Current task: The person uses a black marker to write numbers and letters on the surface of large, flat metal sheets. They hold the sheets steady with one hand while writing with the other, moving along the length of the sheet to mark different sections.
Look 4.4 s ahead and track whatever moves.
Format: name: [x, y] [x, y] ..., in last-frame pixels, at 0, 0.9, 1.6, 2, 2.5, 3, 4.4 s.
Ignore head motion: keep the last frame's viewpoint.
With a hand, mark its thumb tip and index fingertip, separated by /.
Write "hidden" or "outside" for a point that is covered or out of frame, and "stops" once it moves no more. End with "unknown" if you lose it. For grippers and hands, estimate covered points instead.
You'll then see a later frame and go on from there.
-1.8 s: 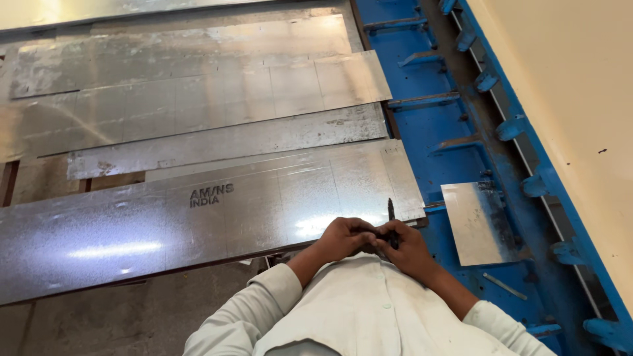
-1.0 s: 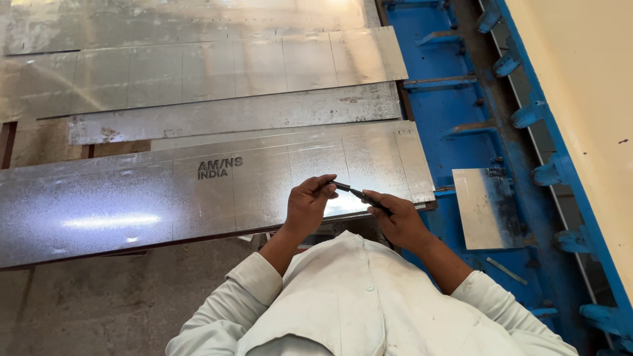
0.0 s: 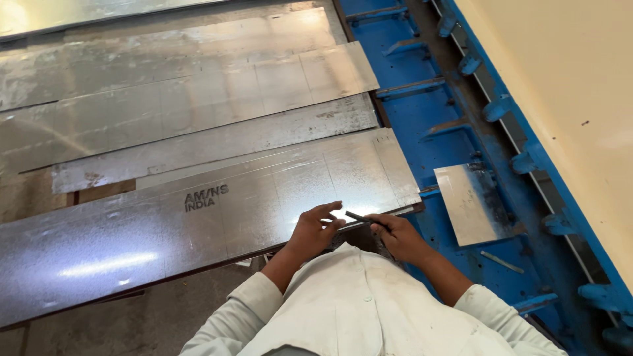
black marker: [370, 222] [459, 304] hidden hidden hidden hidden hidden
long steel sheet stamped AM/NS INDIA: [203, 221] [203, 221] [215, 209] [177, 231] [154, 249] [174, 274] [199, 220]
left hand: [343, 221]/[341, 207] [302, 228]/[300, 220] [281, 249]/[279, 254] [252, 267]/[251, 270] [231, 268]/[242, 270] [240, 270]/[251, 279] [237, 239]/[246, 234]
right hand: [374, 228]/[367, 220] [466, 284]/[469, 279] [425, 228]/[431, 224] [393, 201]/[406, 194] [401, 187]/[402, 208] [424, 164]/[426, 184] [441, 123]/[441, 124]

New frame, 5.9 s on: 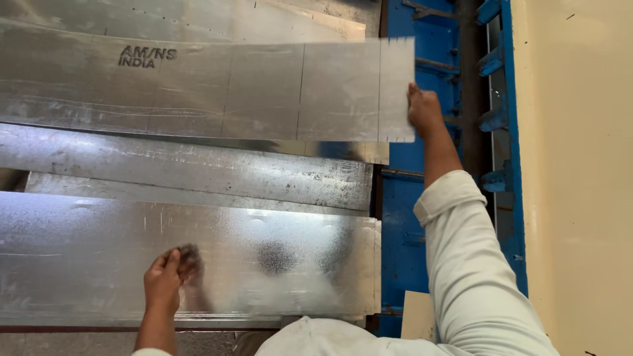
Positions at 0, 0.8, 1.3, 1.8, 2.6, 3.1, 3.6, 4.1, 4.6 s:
long steel sheet stamped AM/NS INDIA: [158, 87] outside stops
left hand: [175, 252]/[180, 250] [205, 244]/[184, 223] [106, 231]/[10, 214] [45, 296]/outside [56, 278]/outside [68, 273]/outside [66, 269]/outside [75, 267]/outside [99, 261]/[18, 247]
right hand: [413, 85]/[408, 108] [344, 222]/[342, 222] [320, 233]/[322, 230] [298, 253]/[300, 246] [298, 297]/[302, 285] [304, 315]/[310, 299] [308, 308]/[313, 301] [296, 304]/[299, 289] [317, 314]/[322, 303]

